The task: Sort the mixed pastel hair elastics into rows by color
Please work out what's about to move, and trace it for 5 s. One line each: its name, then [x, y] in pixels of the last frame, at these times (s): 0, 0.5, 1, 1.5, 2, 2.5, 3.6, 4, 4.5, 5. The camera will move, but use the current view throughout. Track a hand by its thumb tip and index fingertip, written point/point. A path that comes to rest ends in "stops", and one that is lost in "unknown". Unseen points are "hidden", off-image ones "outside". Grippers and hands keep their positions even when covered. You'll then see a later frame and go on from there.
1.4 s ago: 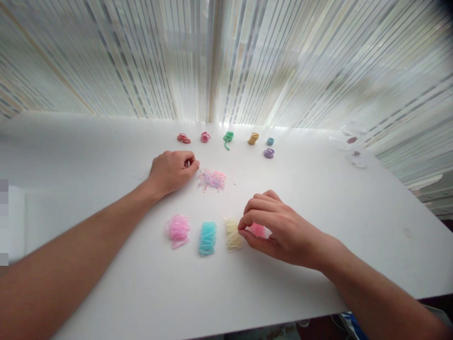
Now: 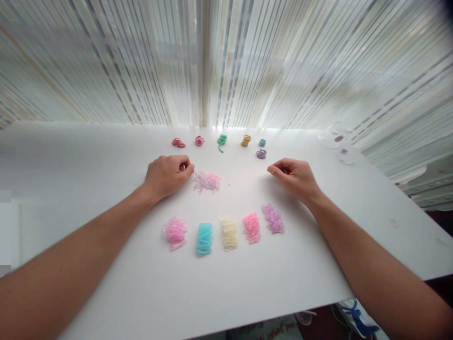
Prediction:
left hand: [191, 166]/[187, 173] [190, 167]/[186, 174] [185, 162]/[179, 171] [177, 158]/[172, 169] [172, 161]/[165, 173] [174, 164]/[167, 176] stops
right hand: [269, 168]/[270, 173] [265, 169]/[266, 175] [265, 169]/[266, 175] [261, 169]/[260, 175] [214, 190]/[213, 177] [218, 172]/[216, 172] [224, 165]/[221, 167] [223, 169]/[220, 171] [225, 166]/[225, 169] [224, 166]/[224, 166]

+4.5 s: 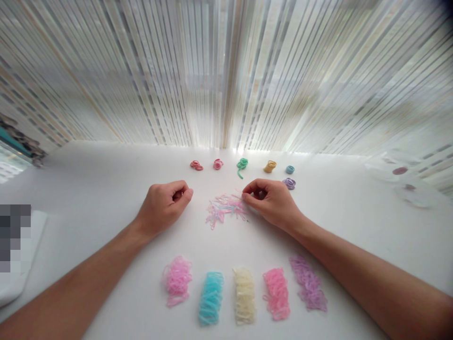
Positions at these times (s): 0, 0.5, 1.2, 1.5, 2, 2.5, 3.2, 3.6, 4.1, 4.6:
right hand: [244, 196]/[244, 198] [243, 195]/[244, 194] [243, 196]/[239, 197] [244, 195]/[244, 199] [244, 196]/[243, 195] [247, 191]/[244, 190] [247, 198]/[246, 201] [254, 198]/[252, 198] [253, 198]/[252, 198] [252, 195]/[252, 196]

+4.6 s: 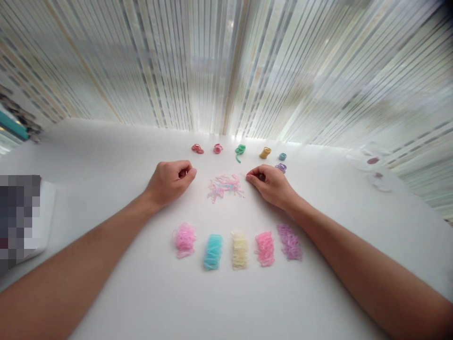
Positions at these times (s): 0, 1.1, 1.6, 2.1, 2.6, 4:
pink hair elastic: [243, 178] [245, 178] [243, 179] [245, 178] [247, 186] [246, 183]
right hand: [248, 177]/[247, 179] [252, 180]/[249, 177] [249, 179]/[247, 180] [250, 177]/[250, 182] [252, 183]/[257, 190] [252, 181]/[253, 185]

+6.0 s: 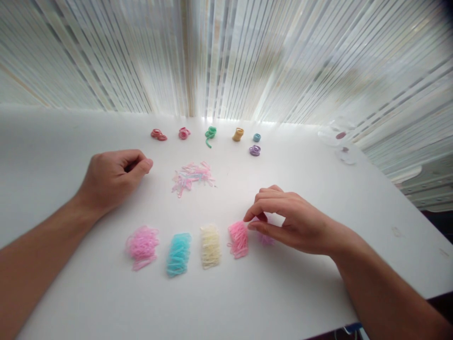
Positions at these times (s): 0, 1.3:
right hand: [250, 224]/[249, 227] [249, 173]/[249, 177]

